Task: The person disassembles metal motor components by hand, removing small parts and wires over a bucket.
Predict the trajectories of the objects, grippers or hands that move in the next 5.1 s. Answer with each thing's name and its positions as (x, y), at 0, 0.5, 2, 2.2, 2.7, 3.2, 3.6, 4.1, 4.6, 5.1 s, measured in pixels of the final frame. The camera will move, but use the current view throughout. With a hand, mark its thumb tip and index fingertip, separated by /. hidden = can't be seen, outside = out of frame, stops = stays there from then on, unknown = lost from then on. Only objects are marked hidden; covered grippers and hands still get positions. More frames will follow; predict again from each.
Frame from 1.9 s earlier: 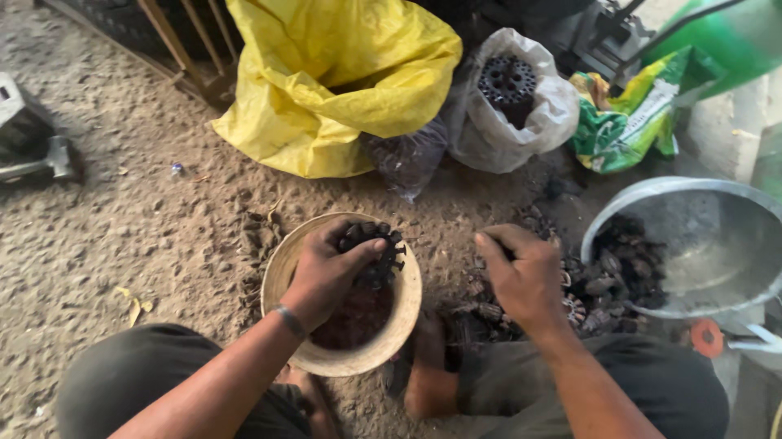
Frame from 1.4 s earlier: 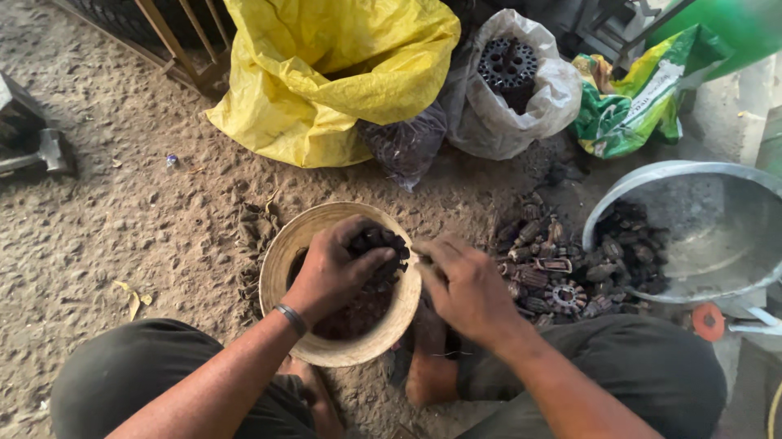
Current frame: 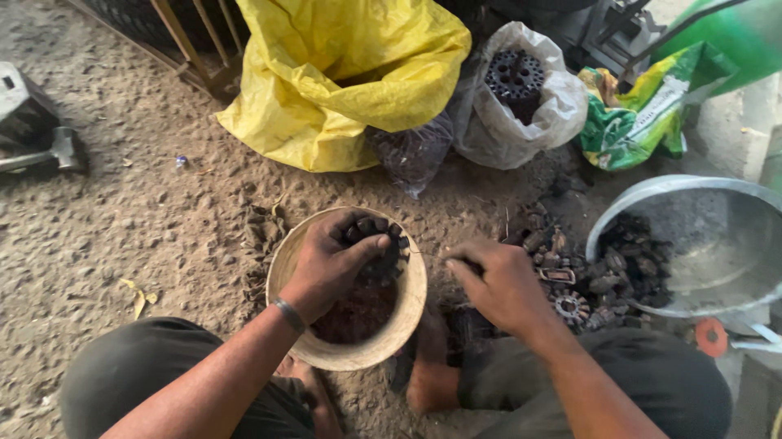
dark toothed motor stator with wire coils: (376, 248) (384, 260) (389, 269) (393, 275) (387, 266) (388, 270) (382, 261) (388, 267) (389, 261) (382, 254)
left hand: (387, 244)/(384, 229) (397, 259)/(392, 246) (401, 267)/(395, 255) (406, 273)/(401, 264) (403, 262)/(400, 249) (402, 269)/(398, 253) (398, 259)/(388, 238) (402, 267)/(395, 252) (400, 256)/(396, 242) (395, 244)/(390, 231)
right hand: (455, 262)/(457, 253) (450, 261)/(454, 223) (480, 247)/(484, 216) (445, 265)/(439, 236) (457, 257)/(460, 247) (479, 247)/(484, 217) (449, 255)/(452, 244) (478, 240)/(478, 235) (435, 269)/(435, 241) (443, 270)/(442, 259)

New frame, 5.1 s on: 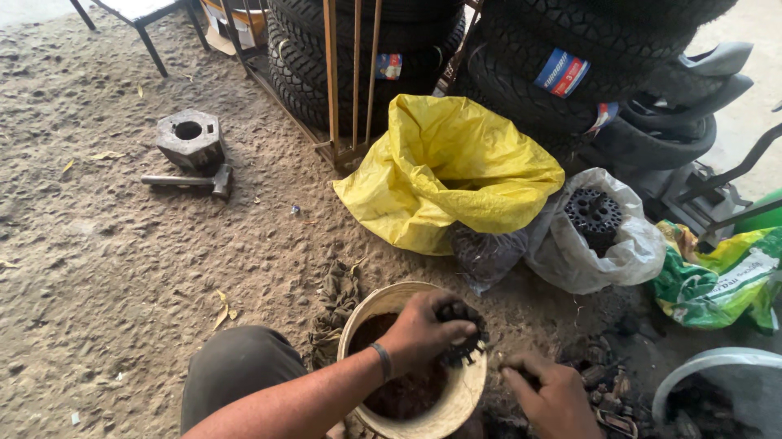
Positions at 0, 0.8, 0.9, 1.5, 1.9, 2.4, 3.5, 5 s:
dark toothed motor stator with wire coils: (459, 334) (447, 329) (448, 334) (455, 337) (461, 340) (456, 343) (462, 342) (468, 355)
left hand: (474, 329)/(470, 316) (457, 328)/(452, 316) (461, 332)/(458, 320) (468, 334)/(464, 323) (471, 336)/(468, 327) (471, 343)/(467, 329) (473, 339)/(469, 326) (480, 354)/(477, 340)
right hand: (508, 369)/(508, 358) (525, 362)/(540, 332) (502, 372)/(516, 331) (504, 367)/(506, 358) (532, 351)/(535, 348) (494, 367)/(499, 352) (495, 365)/(499, 345) (518, 359)/(520, 349)

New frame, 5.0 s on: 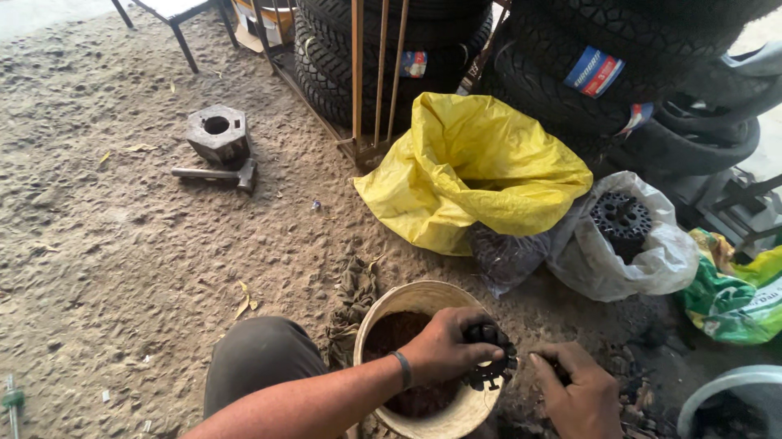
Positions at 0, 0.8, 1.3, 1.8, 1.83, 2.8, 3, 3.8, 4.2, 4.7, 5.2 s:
dark toothed motor stator with wire coils: (486, 355) (484, 349) (480, 343) (474, 341) (473, 341) (478, 355) (469, 339) (472, 342) (474, 335) (481, 346) (483, 351)
left hand: (498, 354)/(495, 340) (495, 349)/(492, 335) (494, 343)/(490, 329) (486, 340)/(478, 323) (486, 341)/(478, 323) (489, 357)/(486, 338) (485, 338)/(481, 321) (484, 342)/(480, 326) (487, 335)/(484, 319) (494, 344)/(488, 330) (498, 352)/(491, 338)
right hand: (537, 361)/(540, 351) (516, 373)/(520, 345) (521, 381)/(524, 365) (560, 356)/(563, 349) (559, 356)/(566, 342) (519, 365)/(516, 350) (516, 371)/(517, 362) (504, 378)/(508, 347) (528, 375)/(528, 363) (537, 366)/(551, 331) (534, 366)/(534, 358)

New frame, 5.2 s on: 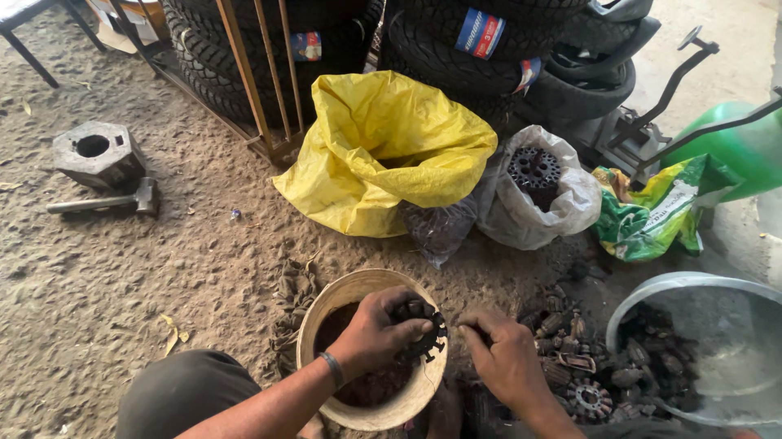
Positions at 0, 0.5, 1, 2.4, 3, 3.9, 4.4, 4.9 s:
left hand: (428, 327)/(421, 315) (429, 328)/(423, 319) (424, 319)/(421, 308) (422, 327)/(418, 309) (419, 321)/(414, 306) stops
right hand: (465, 331)/(465, 323) (480, 321)/(481, 318) (449, 341)/(452, 330) (453, 335)/(455, 327) (456, 337)/(457, 331) (454, 332)/(464, 317) (445, 331)/(451, 327) (451, 320)/(442, 330)

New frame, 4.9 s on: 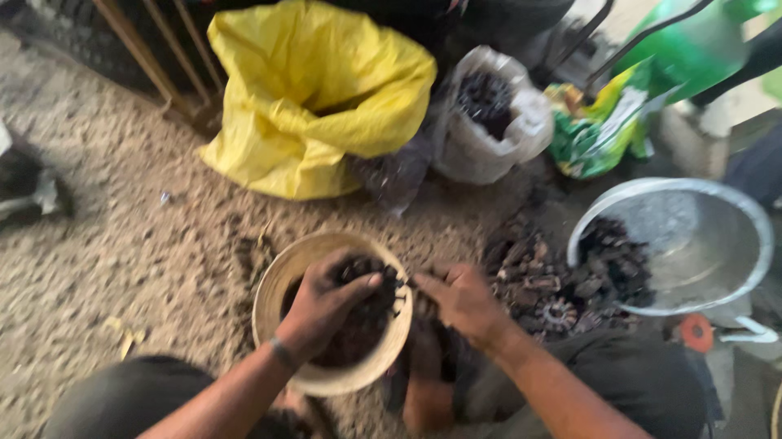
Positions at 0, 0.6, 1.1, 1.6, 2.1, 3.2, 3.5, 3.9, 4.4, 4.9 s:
dark toothed motor stator with wire coils: (370, 289) (370, 290) (363, 291) (350, 286) (349, 289) (339, 282) (344, 286) stops
left hand: (377, 283)/(376, 271) (376, 284)/(376, 271) (367, 287)/(364, 270) (355, 276)/(348, 266) (356, 284)/(354, 266) (344, 275)/(340, 264) (352, 283)/(347, 266) (354, 284)/(350, 268) (360, 290)/(356, 272) (357, 279)/(353, 261)
right hand: (415, 275)/(408, 287) (419, 289)/(420, 274) (405, 289)/(398, 295) (414, 287)/(417, 286) (412, 281)/(416, 271) (403, 295)/(404, 285) (396, 295)/(394, 288) (398, 295)/(400, 285) (405, 288)/(401, 282) (410, 292)/(418, 281)

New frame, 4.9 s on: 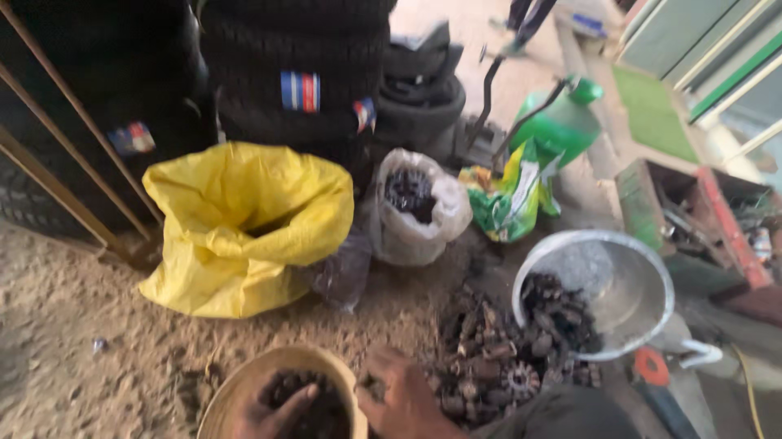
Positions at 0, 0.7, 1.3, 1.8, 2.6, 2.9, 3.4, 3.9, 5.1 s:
left hand: (311, 386)/(305, 367) (314, 393)/(313, 374) (320, 387)/(316, 380) (319, 379)/(315, 367) (312, 374)/(302, 363) (325, 390)/(311, 375) (321, 384)/(313, 372) stops
right hand: (359, 390)/(366, 376) (355, 391)/(364, 394) (360, 388)/(369, 378) (356, 386)/(363, 379) (374, 382)/(380, 376) (384, 349)/(393, 349) (366, 379)/(356, 348) (363, 396)/(358, 383) (372, 377)/(367, 368)

